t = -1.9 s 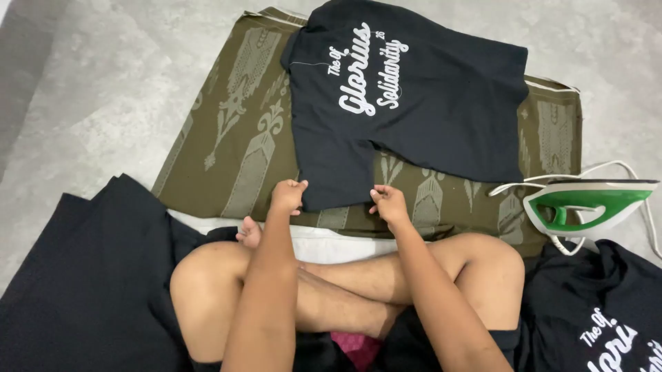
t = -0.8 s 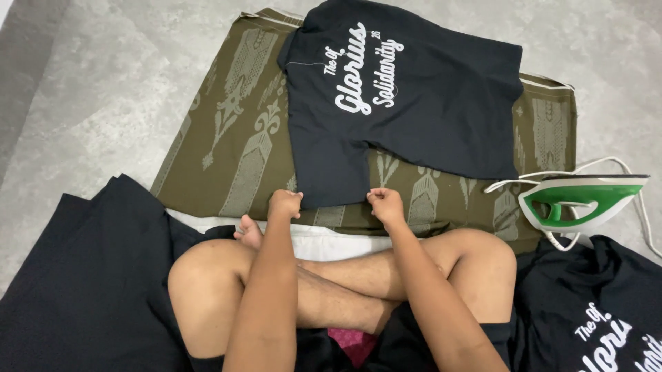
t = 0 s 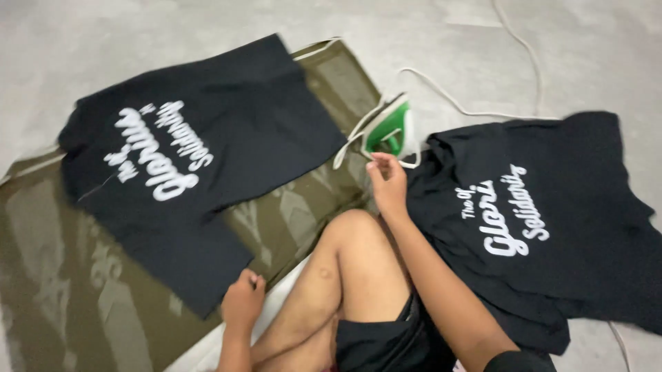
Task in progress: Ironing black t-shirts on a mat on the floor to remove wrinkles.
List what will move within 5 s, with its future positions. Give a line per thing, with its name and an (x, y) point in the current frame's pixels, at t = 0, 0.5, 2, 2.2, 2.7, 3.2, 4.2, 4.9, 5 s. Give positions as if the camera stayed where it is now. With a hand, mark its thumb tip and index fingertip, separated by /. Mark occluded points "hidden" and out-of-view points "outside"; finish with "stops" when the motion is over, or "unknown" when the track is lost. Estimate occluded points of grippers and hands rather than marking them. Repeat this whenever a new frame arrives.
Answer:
green and white corded iron: (391, 132) (391, 132) (178, 262) (173, 275) (154, 277) (149, 268) (144, 268) (142, 282) (136, 282)
left hand: (258, 281)/(252, 285) (264, 278)/(255, 282) (219, 320)/(191, 306) (215, 322)/(182, 311) (227, 310)/(209, 311) (232, 310)/(198, 298) (203, 318)/(196, 310) (72, 305)/(93, 312) (45, 323)/(71, 334)
right hand: (371, 168)/(372, 159) (418, 138)/(419, 129) (159, 258)/(180, 237) (163, 271)/(157, 252) (144, 275)/(124, 259) (132, 259)/(125, 239) (123, 261)/(117, 241) (131, 287)/(126, 277) (121, 283)/(113, 270)

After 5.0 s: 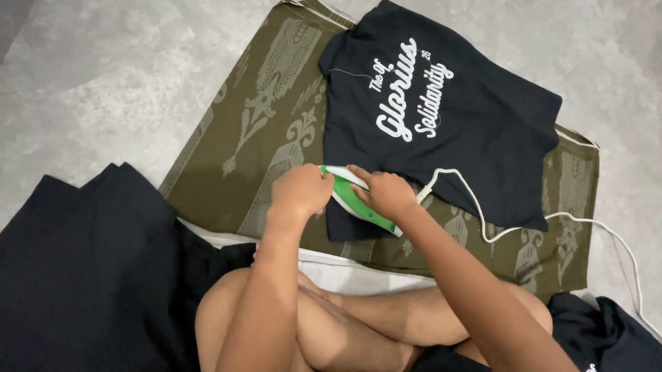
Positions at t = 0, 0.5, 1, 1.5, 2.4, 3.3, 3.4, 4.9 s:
green and white corded iron: (360, 198) (362, 217) (374, 215) (374, 222) (414, 233) (392, 227) (385, 222) (359, 215)
left hand: (320, 175)/(318, 197) (313, 174)/(318, 197) (331, 216)/(322, 220) (330, 234)/(324, 234) (336, 238)/(328, 239) (337, 242)/(331, 244) (335, 243)/(329, 245) (325, 206)/(317, 213)
right hand: (355, 189)/(350, 171) (356, 209)/(354, 186) (374, 200)/(379, 178) (378, 205)/(380, 180) (417, 218)/(419, 198) (389, 217)/(388, 195) (380, 212)/(378, 192) (358, 204)/(360, 183)

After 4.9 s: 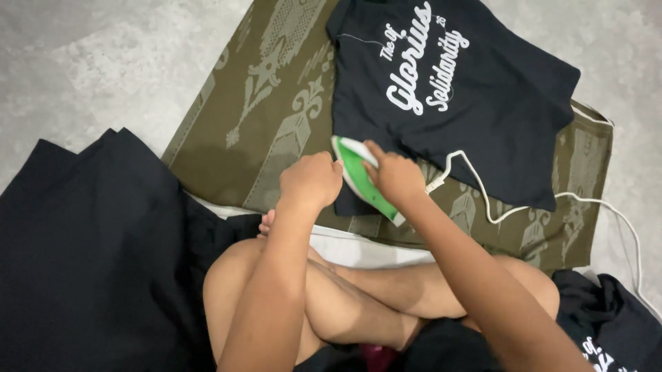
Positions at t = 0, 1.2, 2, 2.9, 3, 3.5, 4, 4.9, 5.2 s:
green and white corded iron: (367, 178) (363, 142) (353, 91) (362, 169) (362, 161) (354, 103) (354, 141) (358, 122) (360, 91)
left hand: (335, 163)/(325, 172) (331, 205)/(331, 208) (341, 206)/(333, 211) (350, 209)/(345, 209) (356, 217)/(353, 217) (366, 217)/(362, 216) (369, 231)/(364, 225) (355, 220)/(354, 223) (368, 216)/(362, 219)
right hand: (367, 166)/(370, 146) (364, 124)/(370, 106) (354, 70)/(364, 55) (362, 154)/(365, 133) (359, 147)/(365, 127) (352, 81)/(360, 67) (354, 127)/(358, 108) (357, 104)/(363, 87) (358, 67)/(365, 52)

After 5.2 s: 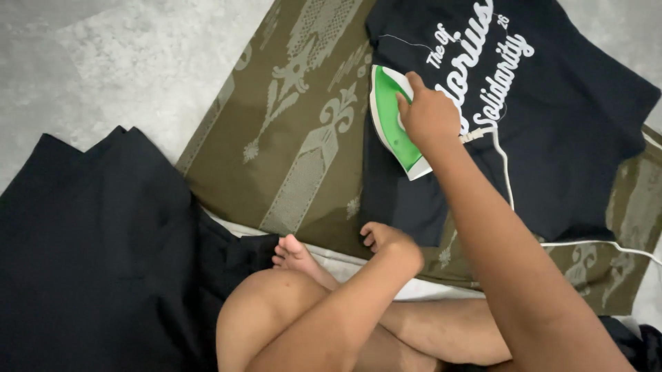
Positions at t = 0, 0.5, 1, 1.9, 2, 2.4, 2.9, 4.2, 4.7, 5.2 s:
green and white corded iron: (399, 122) (381, 201) (388, 242) (414, 233) (422, 249) (447, 250) (461, 260) (402, 237) (535, 272) outside
left hand: (392, 259)/(384, 259) (345, 190)/(344, 193) (351, 196)/(345, 200) (347, 193)/(339, 200) (353, 207)/(337, 210) (345, 237)/(339, 244) (349, 244)/(341, 241) (347, 247)/(340, 235) (362, 243)/(346, 237) (353, 234)/(336, 241)
right hand: (401, 96)/(411, 78) (382, 192)/(385, 167) (378, 233)/(374, 208) (413, 224)/(418, 199) (424, 244)/(425, 217) (454, 238)/(464, 216) (465, 258)/(468, 228) (407, 234)/(408, 206) (553, 292)/(576, 269) outside

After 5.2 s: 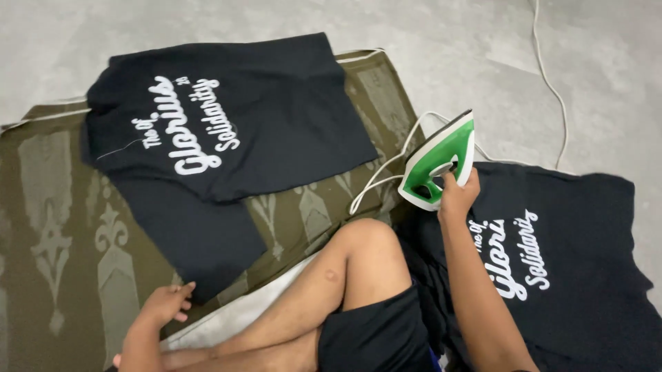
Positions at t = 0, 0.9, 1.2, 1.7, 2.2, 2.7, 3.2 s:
black t-shirt with white lettering: (233, 132) (233, 132) (233, 132) (233, 132) (233, 132) (228, 145) (238, 148)
green and white corded iron: (440, 163) (436, 157) (438, 155) (425, 151) (418, 146) (407, 169) (407, 169)
left hand: (190, 286)/(189, 301) (183, 289)/(180, 306) (185, 285)/(183, 303) (183, 291)/(180, 310) (184, 290)/(178, 310) (188, 297)/(185, 309) (125, 301)/(132, 309)
right hand: (446, 174)/(454, 169) (437, 165)/(445, 160) (440, 165)/(442, 165) (427, 161)/(433, 157) (414, 164)/(431, 159) (351, 167)/(349, 179) (365, 172)/(365, 176)

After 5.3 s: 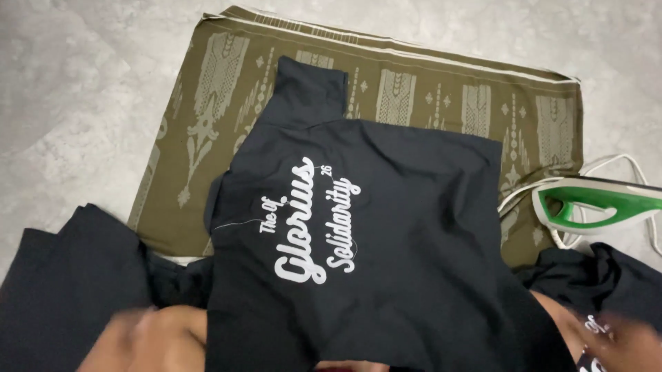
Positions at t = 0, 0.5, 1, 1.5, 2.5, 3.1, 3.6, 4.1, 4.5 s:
black t-shirt with white lettering: (357, 232) (357, 232) (364, 212) (356, 189) (364, 231) stops
green and white corded iron: (595, 206) (595, 206) (595, 206) (595, 206) (595, 206) (595, 206) (595, 206) (611, 203) (614, 194)
left hand: (169, 278)/(173, 273) (302, 137)/(296, 123) (291, 57)/(283, 68) (305, 89)/(296, 64) (338, 213)/(317, 189) (328, 212)/(304, 192) (384, 230)/(384, 200) (509, 272)/(500, 235) (520, 281)/(505, 243)

